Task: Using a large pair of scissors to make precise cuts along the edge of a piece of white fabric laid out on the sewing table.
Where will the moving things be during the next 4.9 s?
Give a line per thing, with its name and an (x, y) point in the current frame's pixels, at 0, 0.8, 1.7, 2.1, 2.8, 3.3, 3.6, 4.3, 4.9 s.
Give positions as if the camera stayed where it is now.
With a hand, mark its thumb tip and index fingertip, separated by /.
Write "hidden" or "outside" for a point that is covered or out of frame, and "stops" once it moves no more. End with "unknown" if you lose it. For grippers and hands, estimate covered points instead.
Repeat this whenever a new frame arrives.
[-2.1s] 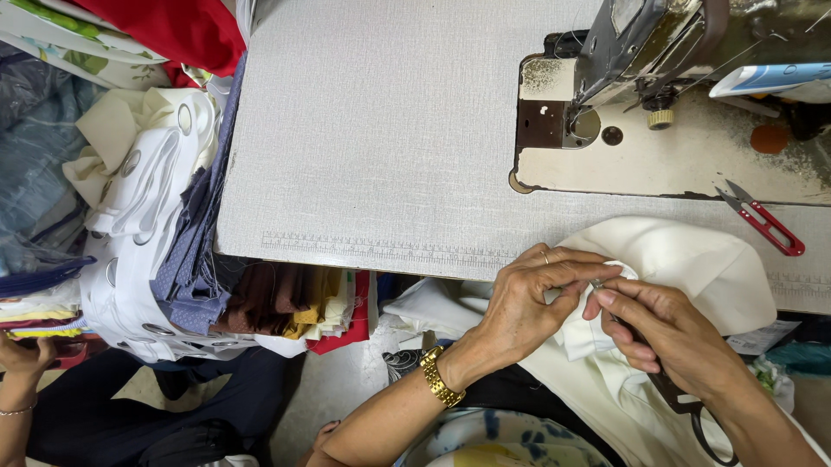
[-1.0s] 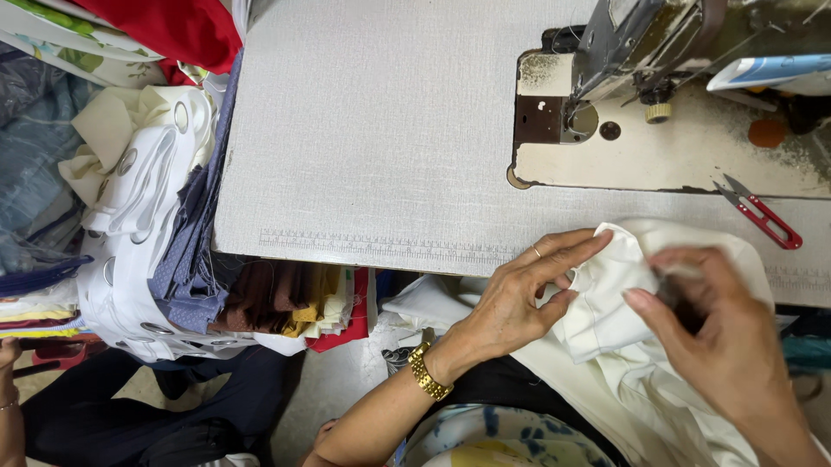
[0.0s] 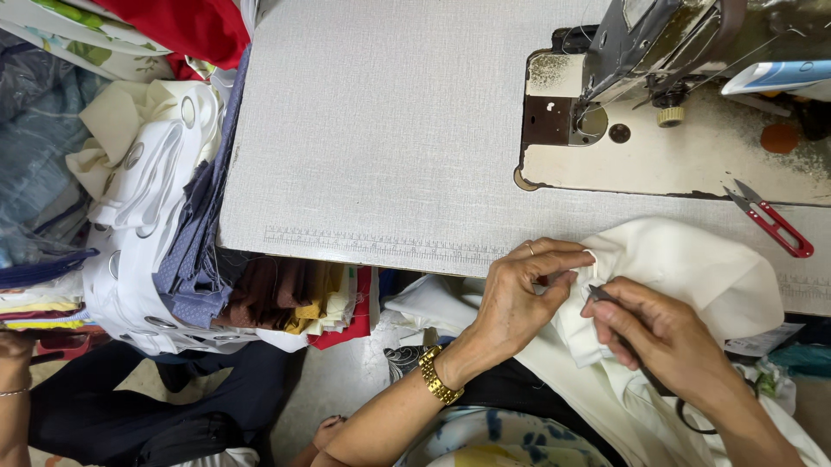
large black-handled scissors: (649, 363) (649, 378) (655, 379) (819, 295) (760, 369) (784, 409) (797, 431) outside outside
white fabric: (643, 318) (640, 322) (643, 322) (642, 332) (686, 434) outside outside (668, 452) (655, 417)
left hand: (569, 275)/(593, 262) (576, 288)/(608, 268) (566, 303)/(601, 240) (509, 216)/(505, 211) (721, 396)/(728, 356) outside outside (580, 416)/(576, 411) (563, 411)/(575, 384)
right hand: (600, 307)/(587, 319) (589, 296)/(580, 321) (597, 295)/(583, 327) (752, 265)/(755, 265) (696, 336)/(676, 337) (732, 397)/(722, 387) unknown

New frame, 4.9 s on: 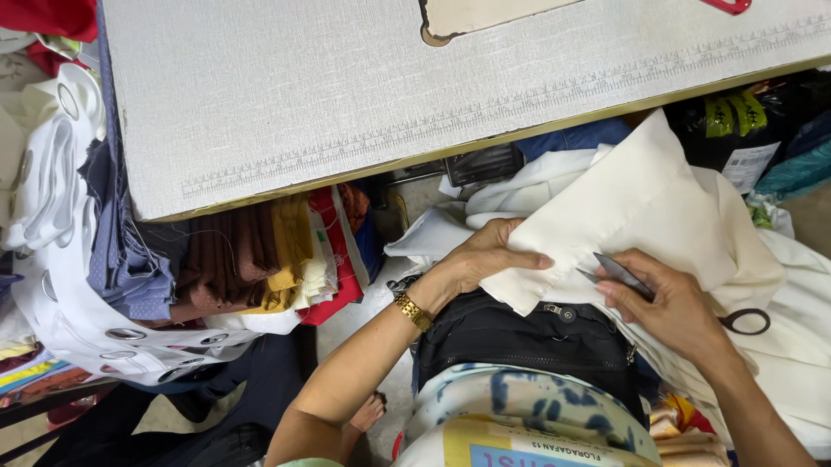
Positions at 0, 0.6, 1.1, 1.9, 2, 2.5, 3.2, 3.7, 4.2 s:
large black-handled scissors: (673, 301) (667, 296) (670, 299) (658, 305) (653, 300) (658, 304) (702, 276) (641, 314) (646, 306)
white fabric: (643, 240) (654, 229) (665, 233) (632, 243) (625, 239) (626, 243) (623, 256) (625, 251) (622, 240)
left hand: (550, 267)/(557, 241) (552, 265)/(559, 249) (588, 273)/(590, 219) (509, 319)/(497, 247) (509, 296)/(513, 238) (565, 267)/(564, 226) (577, 285)/(575, 221) (545, 267)/(532, 238) (559, 275)/(551, 235)
right hand: (603, 288)/(598, 266) (589, 275)/(598, 260) (592, 272)/(607, 264) (584, 284)/(598, 282) (577, 281)/(589, 277) (579, 279)/(598, 276) (625, 257)/(639, 251) (563, 287)/(584, 290) (567, 281)/(587, 279)

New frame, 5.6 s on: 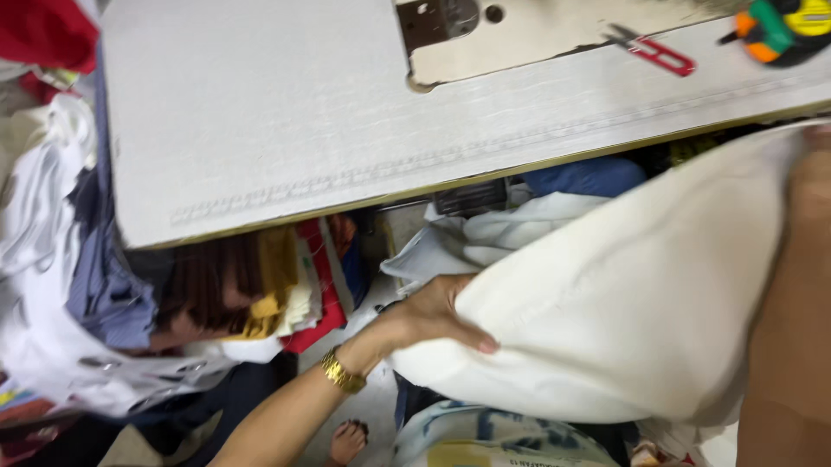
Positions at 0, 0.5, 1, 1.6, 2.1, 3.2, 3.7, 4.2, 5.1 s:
large black-handled scissors: hidden (657, 242) (692, 291) (660, 304) (640, 297) (654, 334) (677, 307) (678, 305) (671, 275)
white fabric: (630, 292) (573, 298) (580, 290) (587, 292) (598, 291) (608, 292) (601, 290) (609, 290) (608, 291)
left hand: (494, 356)/(513, 301) (504, 270)/(485, 275) (536, 265)/(517, 258) (550, 254)/(552, 225) (557, 277)/(564, 238) (547, 261)/(534, 253) (558, 275)/(557, 236) (557, 277)/(562, 233) (570, 276)/(572, 237)
right hand: (791, 127)/(790, 119) (617, 230)/(605, 216) (645, 268)/(635, 267) (593, 289)/(602, 287) (574, 276)/(585, 281) (587, 304)/(602, 311) (604, 286)/(617, 287) (595, 287)/(606, 290) (596, 263)/(600, 259)

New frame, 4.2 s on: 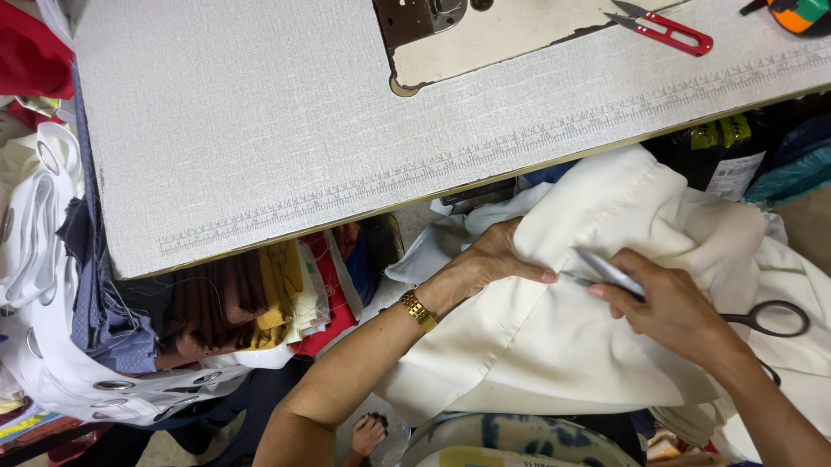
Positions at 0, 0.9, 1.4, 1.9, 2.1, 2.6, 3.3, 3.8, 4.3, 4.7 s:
large black-handled scissors: (684, 306) (676, 273) (656, 294) (666, 282) (675, 273) (649, 285) (694, 264) (704, 274) (628, 338) (659, 324)
white fabric: (610, 292) (609, 294) (607, 304) (607, 306) (606, 306) (604, 306) (610, 302) (616, 302) (598, 307) (605, 305)
left hand: (554, 282)/(559, 232) (568, 280)/(570, 237) (575, 267)/(574, 229) (569, 274)/(570, 235) (570, 273)/(571, 237) (585, 256)/(576, 218) (578, 259)/(578, 226) (576, 300)/(575, 252) (520, 307)/(514, 258) (565, 279)/(553, 237)
right hand: (595, 290)/(607, 291) (596, 263)/(601, 257) (580, 275)/(588, 276) (589, 259)/(602, 266) (600, 252)/(609, 254) (576, 268)/(583, 261) (620, 236)/(631, 237) (634, 250)/(648, 257) (565, 302)/(574, 309) (579, 290)/(589, 291)

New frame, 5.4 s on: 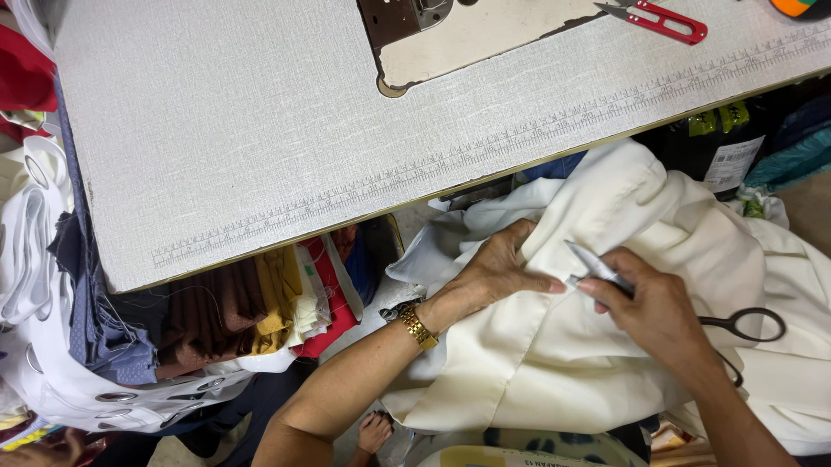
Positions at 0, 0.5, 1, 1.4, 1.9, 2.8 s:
large black-handled scissors: (669, 306) (793, 272) (754, 188) (732, 139) (653, 280) (663, 265)
white fabric: (604, 298) (626, 305) (647, 335) (594, 306) (580, 294) (582, 291)
left hand: (564, 288)/(559, 237) (585, 340)/(583, 252) (525, 444)/(526, 425) (492, 327)/(500, 285) (512, 251)/(514, 240) (542, 223)/(531, 214)
right hand: (590, 278)/(598, 271) (702, 310)/(711, 240) outside/(830, 213) (693, 134)/(733, 123) (570, 255)/(574, 267) (580, 245)/(591, 243)

